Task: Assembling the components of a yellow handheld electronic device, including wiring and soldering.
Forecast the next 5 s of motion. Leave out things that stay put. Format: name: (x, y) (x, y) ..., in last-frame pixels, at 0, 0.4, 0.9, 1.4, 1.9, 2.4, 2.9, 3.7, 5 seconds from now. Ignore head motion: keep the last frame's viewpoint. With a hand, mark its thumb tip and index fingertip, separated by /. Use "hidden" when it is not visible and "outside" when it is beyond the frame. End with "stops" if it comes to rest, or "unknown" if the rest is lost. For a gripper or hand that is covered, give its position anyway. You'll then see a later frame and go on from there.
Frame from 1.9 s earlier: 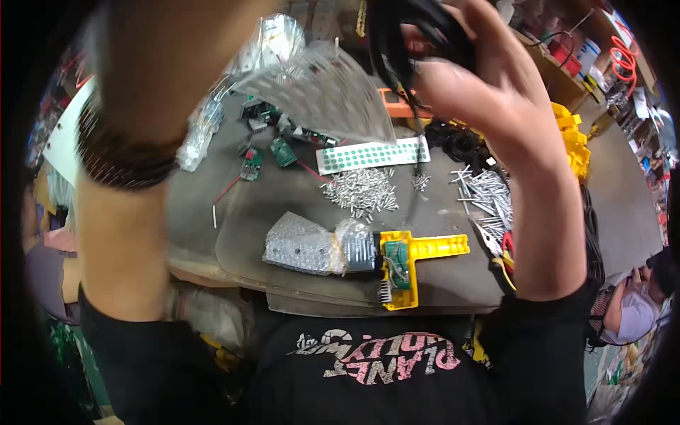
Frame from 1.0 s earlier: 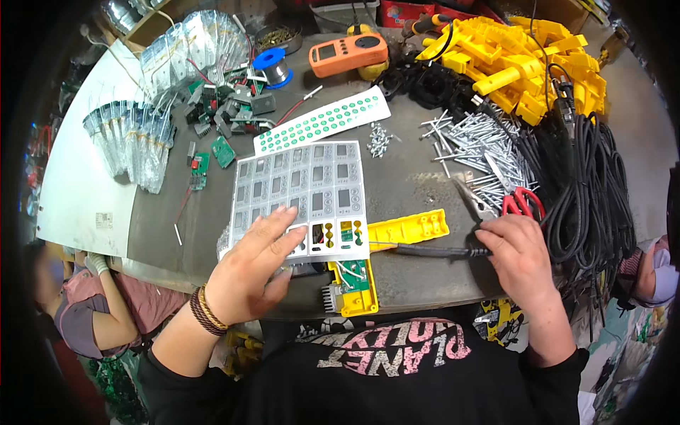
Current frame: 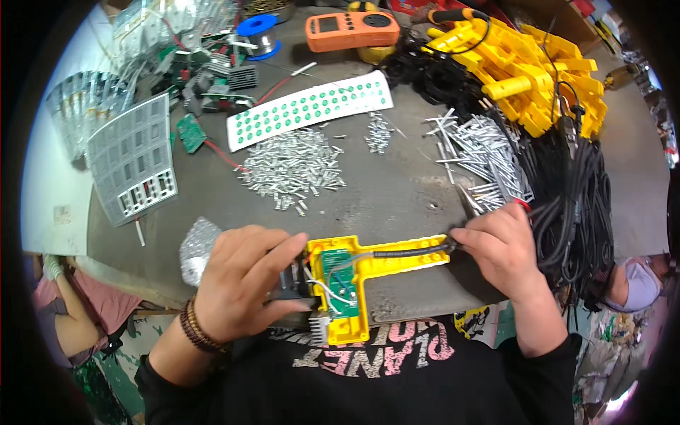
yellow device body with bubble-wrapped head: (317, 271) (310, 257) (297, 271) (312, 266) (308, 267) (304, 266) (300, 262) (302, 278) (320, 256)
yellow plastic housing cover: hidden hidden hidden (547, 79) (451, 304) (254, 246) (247, 251) (245, 266) (369, 260)
left hand: (303, 306)/(301, 237) (368, 326)/(390, 287) (382, 322)/(401, 287) (396, 322)/(404, 284) (396, 322)/(395, 290) (386, 330)/(406, 285) (388, 333)/(408, 284) (386, 328)/(398, 295) (361, 404)/(381, 393)
right hand: (468, 241)/(460, 231) (471, 244)/(464, 237) (497, 208)/(484, 185) (570, 98)/(562, 82) (486, 323)/(481, 277) (325, 276)/(318, 227) (331, 265)/(321, 232) (328, 270)/(305, 223) (400, 258)/(399, 219)

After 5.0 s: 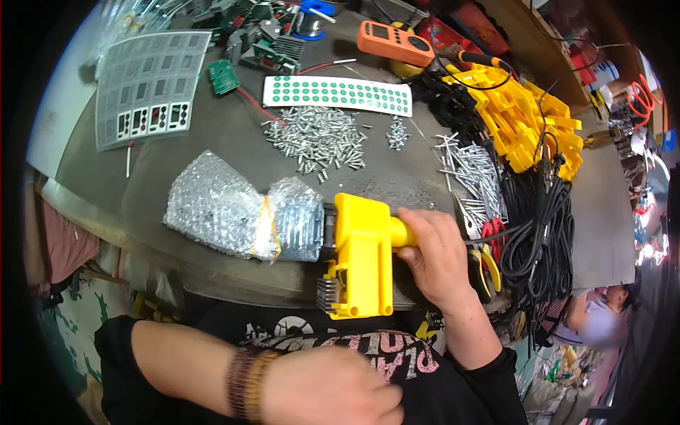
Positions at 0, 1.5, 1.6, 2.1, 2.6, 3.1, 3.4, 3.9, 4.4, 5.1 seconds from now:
yellow device body with bubble-wrapped head: (322, 232) (346, 273) (352, 276) (346, 271) (345, 264) (349, 264) (329, 256) (314, 231) (314, 231) (322, 256)
yellow plastic housing cover: (367, 246) (387, 256) (393, 257) (395, 240) (389, 244) (384, 241) (364, 244) (351, 245) (351, 245) (353, 263)
long silver screw: hidden hidden hidden hidden hidden hidden hidden (471, 155) (403, 242) (385, 252)
long silver screw: hidden hidden hidden hidden hidden hidden hidden (463, 157) (397, 169) (415, 198)
left hand: (352, 392)/(376, 378) (369, 210)/(347, 217) (375, 211)/(349, 217) (379, 198)/(354, 205) (376, 201)/(359, 202) (363, 214)/(352, 203) (353, 209)/(354, 196) (454, 174)/(444, 161) (394, 176)/(394, 158) (402, 211)/(410, 194)
right hand: (398, 248)/(406, 210) (414, 193)/(420, 212) (411, 199)/(420, 212) (444, 344)/(434, 350) (454, 310)/(451, 333) (424, 201)/(427, 210) (455, 174)/(458, 170) (473, 170)/(473, 162) (422, 257)/(425, 242) (406, 267)/(398, 253)

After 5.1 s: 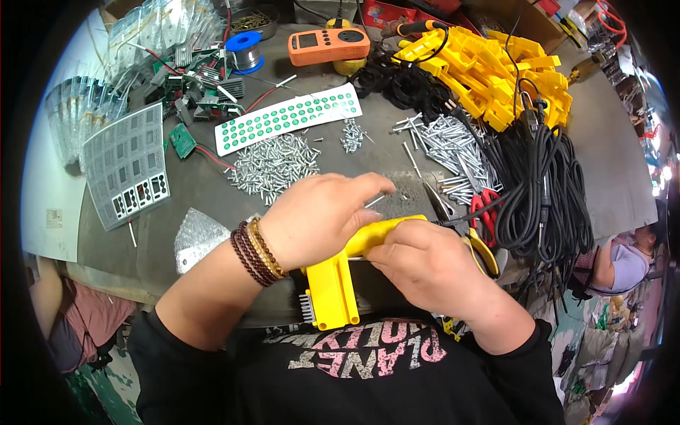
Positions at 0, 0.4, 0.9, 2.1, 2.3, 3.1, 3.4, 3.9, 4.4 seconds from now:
yellow device body with bubble-wrapped head: (303, 274) (274, 254) (274, 254) (274, 254) (274, 254) (274, 254) (274, 254) (286, 293) (291, 301)
yellow plastic housing cover: (333, 274) (312, 258) (312, 258) (312, 258) (312, 258) (312, 258) (312, 258) (316, 270) (334, 282)
long silver screw: (374, 201) (327, 222) (327, 222) (327, 222) (327, 222) (327, 222) (327, 222) hidden hidden
left hand: (369, 214)/(376, 194) (309, 196)/(309, 179) (291, 205)/(287, 195) (282, 244)/(273, 232) (288, 196)/(283, 187) (289, 219)/(286, 215) (292, 219)/(286, 216) (327, 228)/(326, 207) (364, 255)/(374, 213)
right hand: (384, 268)/(372, 256) (356, 265)/(339, 240) (329, 187)/(337, 179) (333, 183)/(333, 176) (395, 224)/(387, 216) (411, 255)/(402, 243) (337, 189)/(337, 174) (349, 176)/(346, 167) (415, 220)/(406, 198)

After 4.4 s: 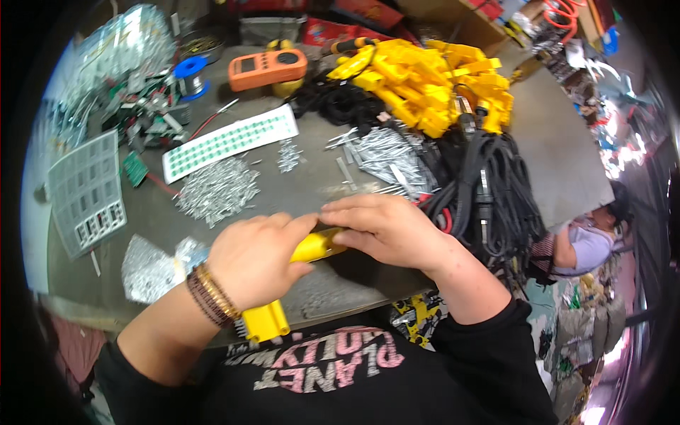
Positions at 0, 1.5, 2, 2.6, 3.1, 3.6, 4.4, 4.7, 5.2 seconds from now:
yellow device body with bubble-wrapped head: (240, 319) (205, 267) (205, 266) (205, 265) (219, 260) (217, 257) (223, 284) (232, 300) (202, 255)
yellow plastic housing cover: (278, 297) (274, 317) (272, 319) (273, 321) (281, 325) (280, 321) (257, 290) (260, 293) (272, 319)
dark green electric screwdriver: (481, 181) (437, 216) (441, 204) (449, 211) (404, 205) (402, 176) (487, 227) (482, 234) (428, 176)
left hand: (304, 269)/(310, 229) (324, 260)/(324, 225) (324, 262)/(322, 226) (319, 264)/(324, 227) (307, 263)/(321, 230) (308, 260)/(315, 228) (327, 235)/(320, 228) (324, 247)/(322, 230) (306, 276)/(315, 236)
right hand: (348, 231)/(336, 212) (413, 266)/(411, 174) (437, 243)/(451, 148) (448, 236)/(421, 149) (400, 234)/(356, 158) (424, 214)/(380, 125) (529, 289)/(510, 151) (519, 303)/(501, 165) (401, 224)/(376, 150)

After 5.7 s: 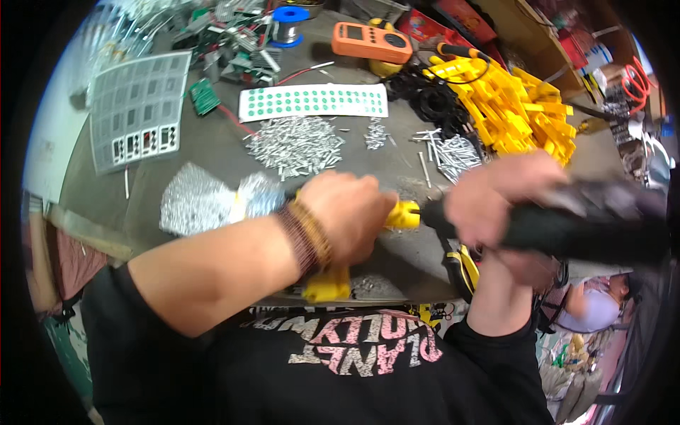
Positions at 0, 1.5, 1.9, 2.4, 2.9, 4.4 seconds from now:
yellow device body with bubble-wrapped head: (274, 200) (311, 190) (314, 189) (316, 271) (309, 273) (291, 259)
yellow plastic housing cover: (329, 282) (370, 266) (371, 265) (342, 262) (337, 267) (330, 262)
dark green electric screwdriver: (552, 225) (432, 345) (396, 329) (523, 256) (421, 146) (454, 259)
left hand: (363, 231)/(380, 210) (388, 215)/(386, 207) (398, 214)/(389, 205) (326, 252)/(320, 223) (325, 253)/(321, 225) (288, 273)/(305, 218)
right hand: (533, 278)/(511, 185) outside/(414, 391) (409, 423)/(359, 364) (518, 365)/(543, 252) (400, 287)/(326, 160) (503, 264)/(494, 238)

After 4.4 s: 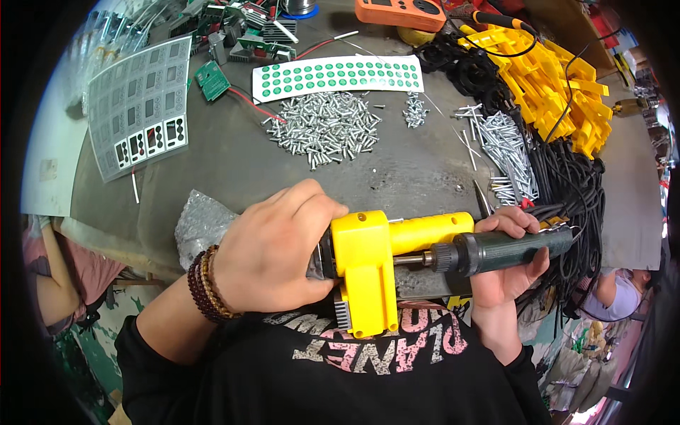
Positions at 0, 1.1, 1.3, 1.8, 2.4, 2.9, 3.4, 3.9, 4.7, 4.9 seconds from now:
yellow device body with bubble-wrapped head: (324, 258) (326, 260) (327, 258) (330, 259) (322, 247) (337, 243) (326, 232) (324, 231) (330, 217) (327, 210)
coiled black power cord: (568, 207) (568, 207) (568, 207) (568, 207) (568, 207) (568, 207) (568, 207) (568, 207) (555, 216) (556, 204)
yellow plastic housing cover: (369, 260) (368, 263) (368, 261) (369, 263) (365, 258) (372, 254) (355, 249) (353, 243) (375, 185) (374, 181)
dark green electric screwdriver: (499, 251) (511, 218) (509, 213) (505, 210) (544, 215) hidden hidden hidden hidden hidden
yellow and black needle-nose pliers: hidden hidden hidden hidden hidden (512, 248) (557, 282) (445, 249) (502, 272) (502, 272)
left hand: (322, 274)/(338, 212) (320, 276)/(336, 216) (322, 276)/(336, 215) (322, 274)/(337, 214) (303, 281)/(317, 199) (282, 289)/(287, 228) (287, 269)/(293, 220) (287, 262)/(282, 205) (272, 230)/(284, 198) (305, 251)/(295, 177)
right hand: (550, 259)/(542, 228) (560, 213)/(547, 190) (558, 205)/(544, 183) (558, 202)/(543, 180) (605, 195)/(575, 175) (528, 261)/(541, 254) (566, 295)/(558, 291) (485, 280)/(480, 249) (582, 209)/(581, 191) (595, 177)/(585, 161)

